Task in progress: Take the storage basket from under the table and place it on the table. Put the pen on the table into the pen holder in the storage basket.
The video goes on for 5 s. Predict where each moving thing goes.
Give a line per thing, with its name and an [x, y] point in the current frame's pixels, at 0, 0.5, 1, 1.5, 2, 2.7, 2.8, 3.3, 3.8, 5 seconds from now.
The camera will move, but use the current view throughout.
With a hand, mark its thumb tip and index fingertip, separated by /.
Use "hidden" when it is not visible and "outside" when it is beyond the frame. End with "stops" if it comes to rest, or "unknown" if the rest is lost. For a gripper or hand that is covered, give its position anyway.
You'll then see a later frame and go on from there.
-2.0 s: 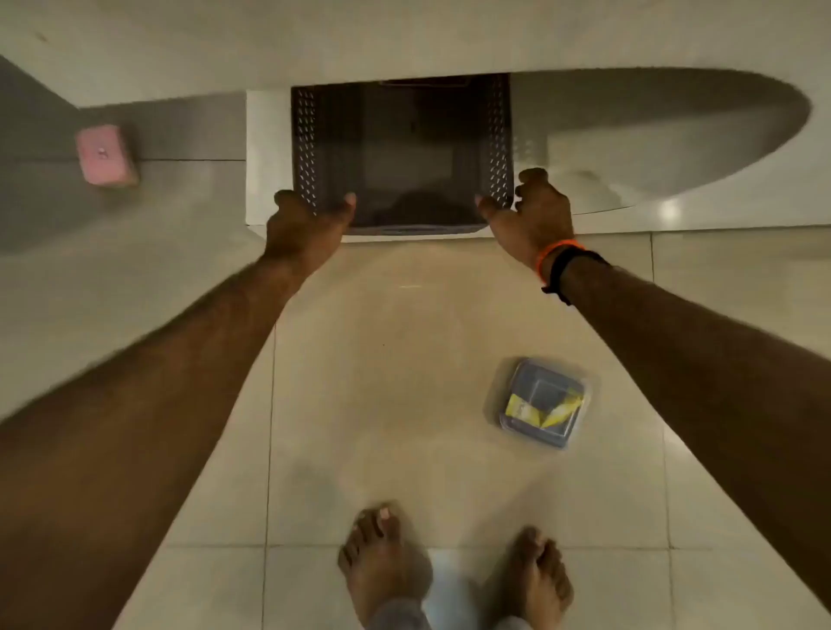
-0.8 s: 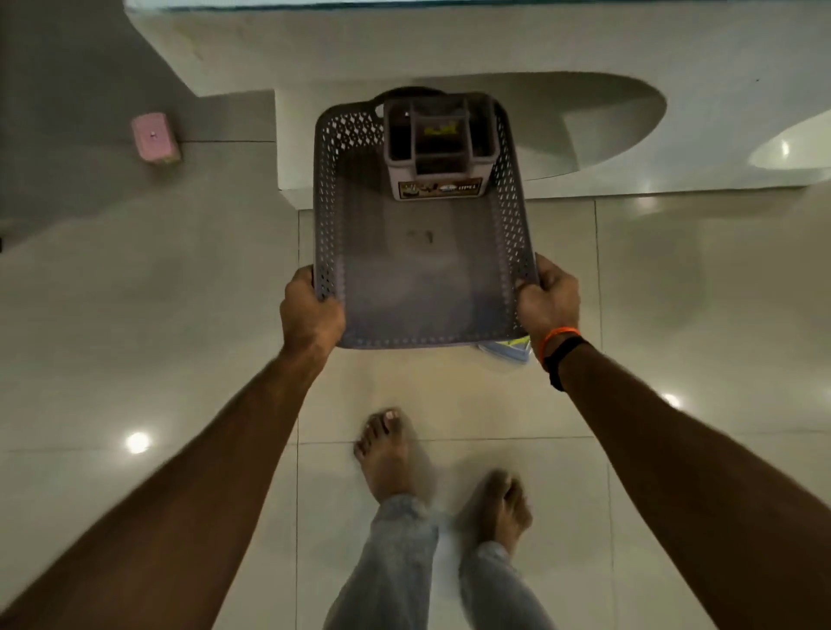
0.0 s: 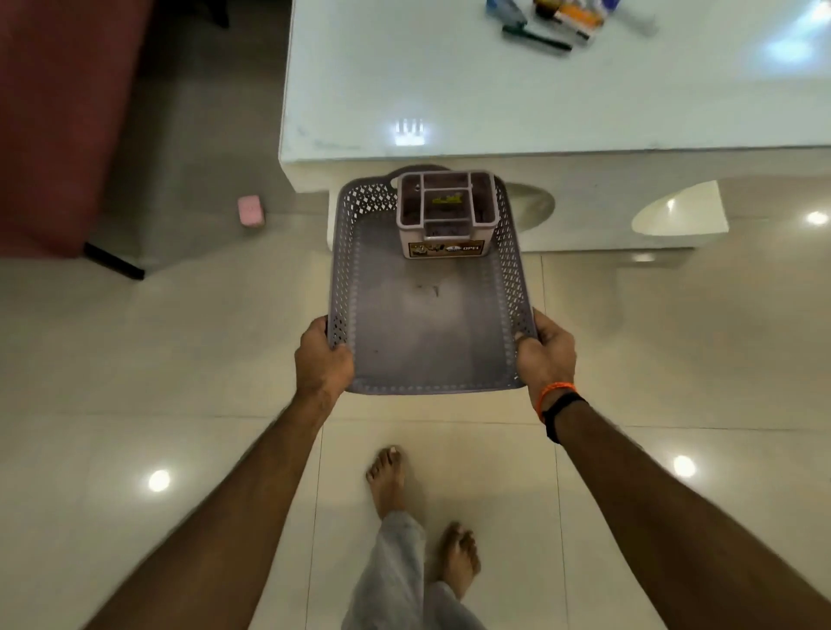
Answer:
gray perforated storage basket: [428, 283] [396, 157] [387, 77] [385, 45] [381, 48] [378, 28] stops
mauve compartment pen holder: [447, 213] [421, 94] [410, 32] [401, 6] [400, 7] outside stops
black-capped white marker: [562, 22] [562, 22] [562, 22] [562, 22] [562, 22] [562, 22] [562, 22] [562, 22] [562, 22] [520, 1]
left hand: [342, 343]/[340, 323] [299, 219]/[304, 200] [304, 128]/[308, 113] [311, 89]/[313, 77] [314, 88]/[311, 74] outside outside outside [529, 3]/[524, 6] outside
right hand: [523, 338]/[512, 307] [488, 214]/[477, 184] [463, 121]/[458, 99] [451, 80]/[445, 58] [444, 74]/[441, 58] outside outside outside [570, 27]/[576, 20] outside

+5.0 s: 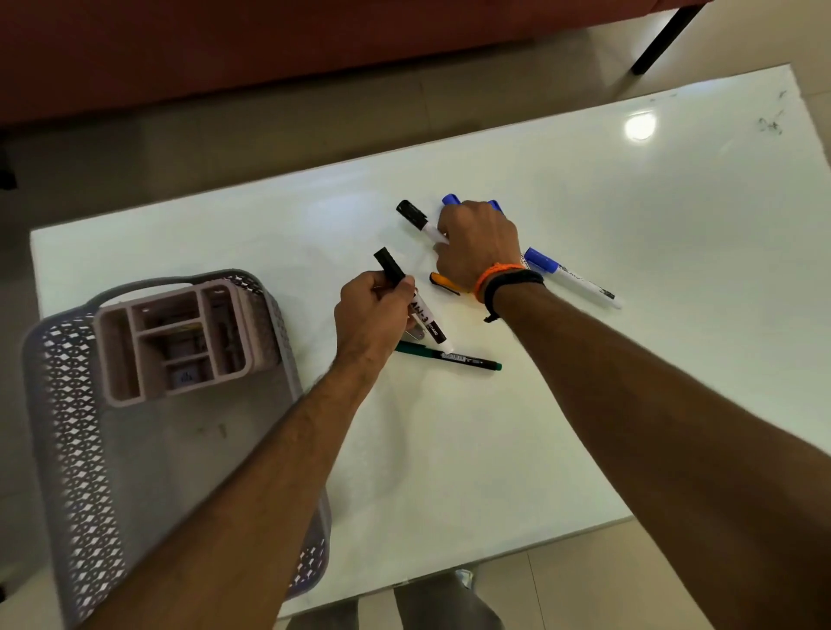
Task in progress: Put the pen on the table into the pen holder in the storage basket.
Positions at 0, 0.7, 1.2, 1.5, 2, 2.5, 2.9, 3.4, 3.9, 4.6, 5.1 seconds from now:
black-capped white marker: [410, 295] [176, 270] [103, 311] [119, 308] [207, 317] [213, 294] stops
black-capped white marker: [430, 229] [275, 249] [183, 283] [194, 297] [187, 290] stops
blue-capped marker with red band: [453, 203] [453, 203] [453, 203] [453, 203] [453, 203] [453, 203] [453, 203] [453, 203] [479, 237] [426, 232] [211, 260]
blue-capped marker with red band: [496, 208] [496, 208] [496, 208] [496, 208] [496, 208] [496, 208] [496, 208] [496, 208] [496, 208] [485, 237] [309, 259]
left hand: [408, 275]/[408, 282] [154, 250]/[153, 245] [72, 298]/[74, 287] [98, 301]/[97, 291] [212, 314]/[189, 303] [209, 325]/[176, 308] [320, 286]/[297, 277] [474, 235]/[451, 233] [484, 222]/[447, 219] [435, 215]/[418, 223] [226, 244]/[201, 237]
right hand: [442, 241]/[447, 227] [263, 250]/[285, 234] [183, 292]/[198, 274] [205, 296]/[214, 278] [252, 292]/[259, 279] [262, 301]/[272, 283] [394, 277]/[403, 260] [524, 252]/[529, 237] [519, 238]/[530, 220] [479, 225]/[485, 230] [293, 247]/[319, 241]

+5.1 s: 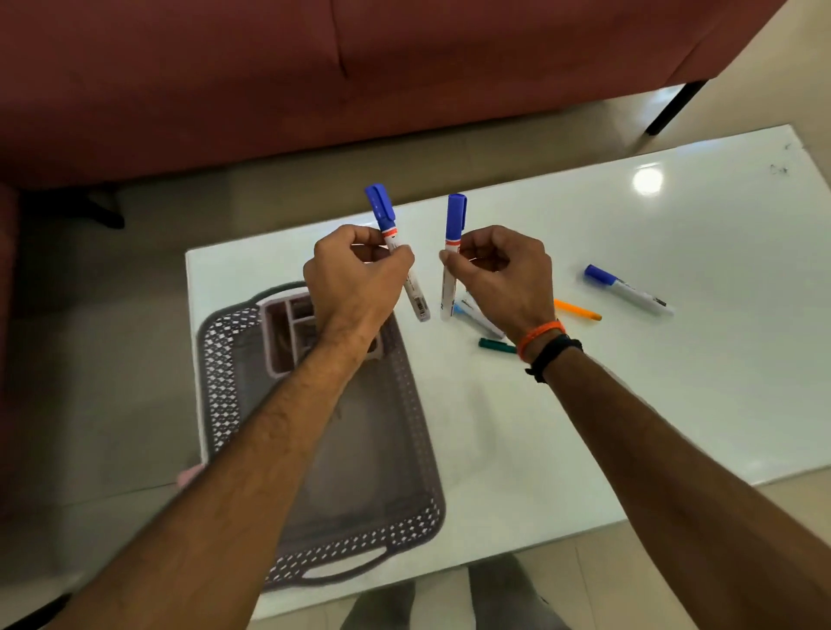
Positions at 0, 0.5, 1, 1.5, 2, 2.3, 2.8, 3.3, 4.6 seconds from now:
blue-capped marker with red band: [397, 251] [303, 301] [315, 306] [359, 324] [371, 319] stops
blue-capped marker with red band: [452, 256] [370, 290] [365, 310] [370, 302] stops
blue-capped white marker pen: [628, 290] [628, 290] [628, 290] [628, 290] [628, 290] [628, 290] [628, 290] [628, 290] [531, 279]
orange pen: [571, 308] [571, 308] [571, 308] [571, 308] [571, 308] [571, 308] [571, 308] [571, 308] [489, 263]
left hand: [406, 241]/[389, 236] [308, 293]/[292, 287] [326, 305]/[306, 293] [364, 330]/[354, 320] [369, 345]/[342, 324] [417, 348]/[396, 335] [566, 316]/[544, 313] [582, 277]/[559, 293] [504, 266]/[495, 268]
right hand: [445, 245]/[458, 244] [365, 287]/[381, 280] [359, 318]/[373, 303] [396, 316]/[385, 303] [396, 320]/[399, 309] [460, 326]/[461, 312] [611, 325]/[613, 313] [634, 296]/[637, 278] [528, 273]/[533, 268]

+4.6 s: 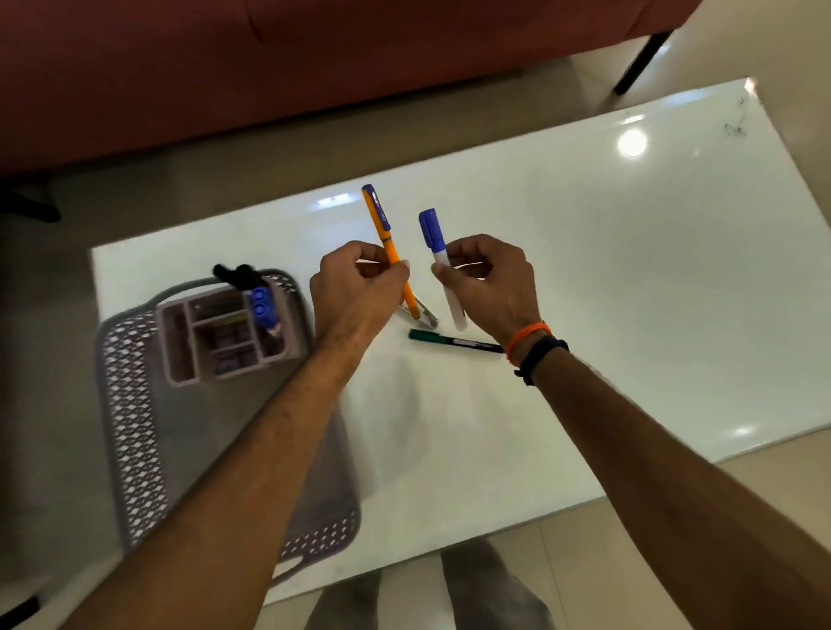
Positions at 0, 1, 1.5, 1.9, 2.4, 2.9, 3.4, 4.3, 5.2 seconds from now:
blue-capped white marker pen: [443, 266] [188, 283] stops
orange pen: [391, 252] [122, 290] [147, 282] [149, 276] [168, 300] stops
green-capped black pen: [457, 342] [457, 342] [457, 342] [457, 342] [457, 342] [457, 342] [457, 342] [361, 328] [164, 313]
left hand: [407, 254]/[396, 257] [121, 291]/[110, 284] [150, 285]/[137, 275] [152, 282]/[140, 271] [194, 307]/[169, 283] [242, 346]/[204, 325] [390, 354]/[376, 335] [358, 321]/[347, 311] [180, 364]/[153, 338]
right hand: [436, 261]/[444, 254] [185, 285]/[201, 264] [212, 291]/[221, 260] [215, 289]/[221, 258] [211, 294]/[220, 247] [270, 329]/[297, 278] [459, 361]/[466, 336] [357, 331]/[362, 324] [133, 302]/[148, 277]

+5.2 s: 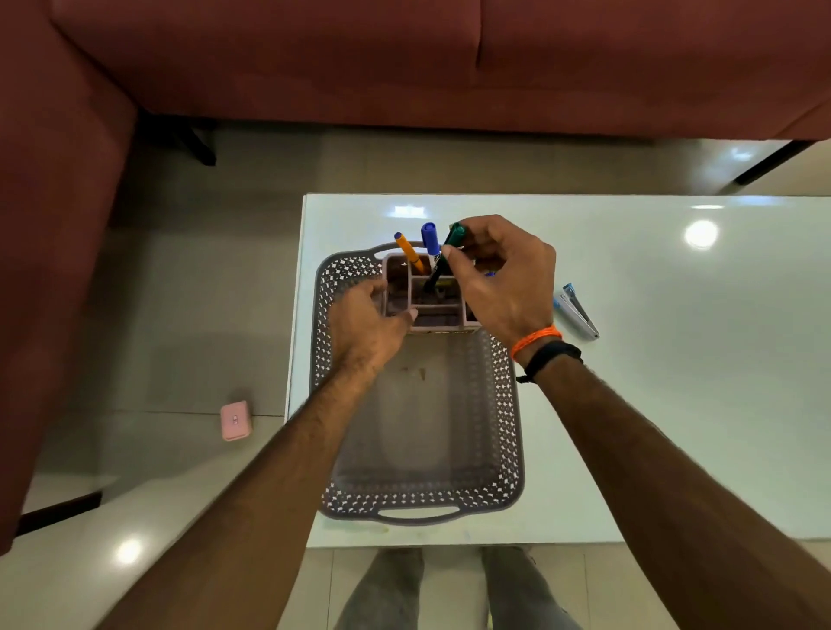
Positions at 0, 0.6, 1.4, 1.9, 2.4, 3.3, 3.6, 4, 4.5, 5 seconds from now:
blue and silver stapler: [575, 312] [575, 312] [575, 312] [575, 312] [575, 312] [562, 247] [497, 250] [452, 273] [441, 288] [441, 288]
left hand: [417, 306]/[390, 279] [413, 302]/[387, 272] [415, 300]/[391, 271] [435, 305]/[401, 269] [455, 304]/[420, 281] [433, 301]/[408, 273] [416, 309]/[404, 277] [413, 314]/[402, 275] [411, 308]/[399, 272] [402, 295]/[389, 276]
right hand: [446, 242]/[457, 226] [457, 237]/[461, 226] [456, 268]/[465, 247] [543, 267]/[549, 251] [569, 321]/[591, 299] [543, 262]/[569, 246] [476, 266]/[513, 225] [432, 278]/[460, 257] [436, 297]/[454, 279] [491, 307]/[502, 307]

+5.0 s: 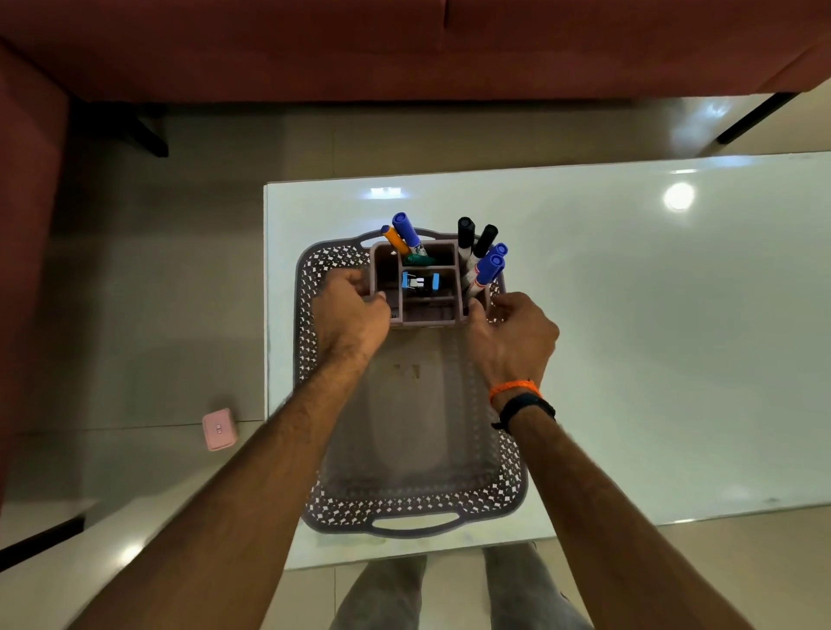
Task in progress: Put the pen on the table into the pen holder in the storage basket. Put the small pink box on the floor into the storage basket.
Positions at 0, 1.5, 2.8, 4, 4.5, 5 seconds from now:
small pink box: [219, 429] [219, 429] [219, 429] [97, 479] [275, 422] [361, 354]
left hand: [380, 291]/[364, 272] [303, 404]/[275, 385] [196, 457]/[187, 455] [84, 486]/[67, 499] [254, 432]/[246, 435] [307, 342]/[285, 331]
right hand: [479, 299]/[490, 297] [397, 401]/[413, 369] [214, 452]/[228, 434] [120, 482]/[140, 468] [291, 429]/[309, 421] [383, 355]/[384, 352]

